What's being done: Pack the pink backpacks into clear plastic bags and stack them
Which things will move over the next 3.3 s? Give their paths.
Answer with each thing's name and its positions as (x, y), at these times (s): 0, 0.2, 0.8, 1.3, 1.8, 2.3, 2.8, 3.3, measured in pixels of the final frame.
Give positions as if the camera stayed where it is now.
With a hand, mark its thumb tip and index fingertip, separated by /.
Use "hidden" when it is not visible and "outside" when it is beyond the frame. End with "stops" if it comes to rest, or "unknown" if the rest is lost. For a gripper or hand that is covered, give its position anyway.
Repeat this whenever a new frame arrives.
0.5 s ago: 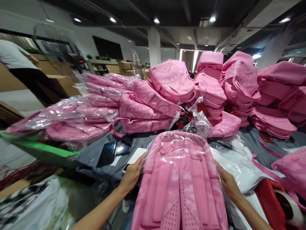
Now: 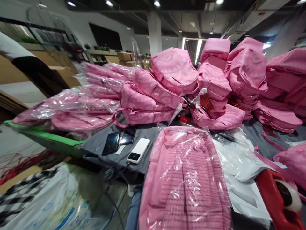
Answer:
pink backpack: (178, 165) (177, 161) (175, 150) (173, 154) stops
clear plastic bag: (179, 148) (178, 149) (175, 150) (169, 164) stops
white paper tag wrapper: hidden hidden (201, 206) (201, 206) outside (208, 226) (208, 221) outside

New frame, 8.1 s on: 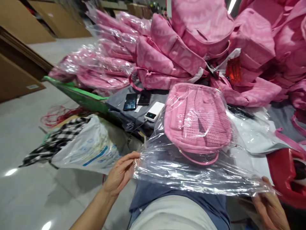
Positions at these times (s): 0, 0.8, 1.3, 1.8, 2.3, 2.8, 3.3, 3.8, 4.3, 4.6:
clear plastic bag: (196, 139) (198, 130) (200, 130) (201, 128) (197, 127) (195, 126) (196, 126) (196, 128) (195, 125) (195, 125)
left hand: (137, 159)/(137, 153) (142, 141)/(143, 146) (200, 159)/(190, 149) (196, 143)/(191, 146) (193, 140)/(187, 145) stops
right hand: (258, 183)/(259, 178) (262, 156)/(254, 157) (265, 158)/(256, 158) (264, 156)/(254, 155) (249, 147)/(246, 151) outside outside (288, 193)/(283, 206) (210, 141)/(214, 142) (218, 142)/(222, 144)

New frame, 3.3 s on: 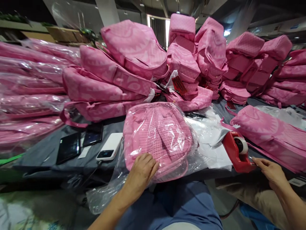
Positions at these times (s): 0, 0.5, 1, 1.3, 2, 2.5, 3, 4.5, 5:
pink backpack: (157, 139) (160, 139) (161, 137) (161, 137) (165, 136) (165, 135) (167, 133) (169, 128) (165, 116)
clear plastic bag: (157, 145) (161, 145) (164, 141) (164, 141) (169, 139) (168, 138) (172, 136) (170, 128) (166, 116)
left hand: (158, 162)/(155, 169) (158, 160)/(156, 167) (158, 159)/(156, 166) (158, 159)/(155, 167) (140, 167)/(137, 171) (140, 167)/(136, 172) (140, 167)/(135, 172) (131, 152)/(132, 151) (127, 146)/(123, 134)
right hand: (252, 155)/(253, 160) (233, 167)/(236, 178) (175, 153)/(178, 152) (180, 151)/(184, 151) unknown

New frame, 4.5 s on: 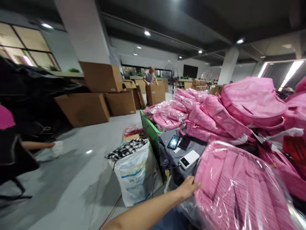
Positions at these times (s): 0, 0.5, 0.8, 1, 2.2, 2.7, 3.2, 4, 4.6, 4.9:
pink backpack: (241, 192) (244, 172) (195, 109) (177, 86) (158, 101) stops
clear plastic bag: (241, 192) (245, 172) (195, 110) (177, 87) (158, 101) stops
pink backpack: (252, 102) (252, 102) (252, 102) (252, 102) (249, 98) (288, 208) (234, 213) (233, 199) (232, 199) (242, 200)
left hand: (201, 183)/(200, 181) (208, 180)/(205, 165) unknown

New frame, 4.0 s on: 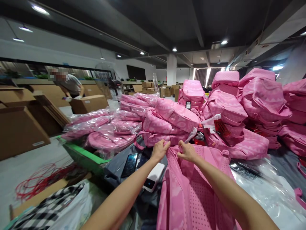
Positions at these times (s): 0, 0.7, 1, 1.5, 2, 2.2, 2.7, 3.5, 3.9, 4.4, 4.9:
pink backpack: (198, 192) (198, 192) (204, 187) (198, 184) (200, 189) (199, 187) (202, 203) (202, 202) (200, 195) (197, 182) (196, 186)
left hand: (169, 142)/(168, 148) (191, 149)/(187, 147) (210, 157)/(213, 149) (227, 208)/(223, 206) (196, 202)/(197, 199) (187, 152)/(183, 144) (184, 165)/(187, 155) (206, 169)/(198, 156) (205, 173)/(196, 157) (205, 171)/(201, 156) (197, 157)/(198, 154)
right hand: (179, 153)/(177, 150) (217, 176)/(220, 180) (219, 151)/(222, 152) (232, 146)/(236, 153) (210, 153)/(210, 148) (208, 154)/(207, 146) (213, 172)/(209, 163) (207, 159)/(206, 156) (209, 154)/(205, 150) (182, 148)/(183, 145) (189, 166)/(187, 158)

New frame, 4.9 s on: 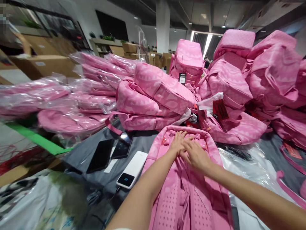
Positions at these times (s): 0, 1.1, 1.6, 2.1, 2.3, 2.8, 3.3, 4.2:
pink backpack: (186, 179) (183, 182) (181, 197) (182, 188) stops
clear plastic bag: hidden (247, 178) (247, 178) (249, 180) (251, 178) (262, 201) (275, 214) (251, 184)
left hand: (189, 144)/(191, 140) (185, 177)/(185, 162) (181, 204)/(182, 182) (195, 185)/(192, 164) (194, 184)/(192, 164) (197, 180)/(200, 180) (209, 143)/(210, 143) (203, 122)/(201, 123)
right hand: (179, 158)/(178, 147) outside/(170, 229) (186, 185)/(183, 177) (220, 159)/(217, 158) (217, 157)/(221, 163) (281, 178)/(271, 183) outside (302, 220)/outside

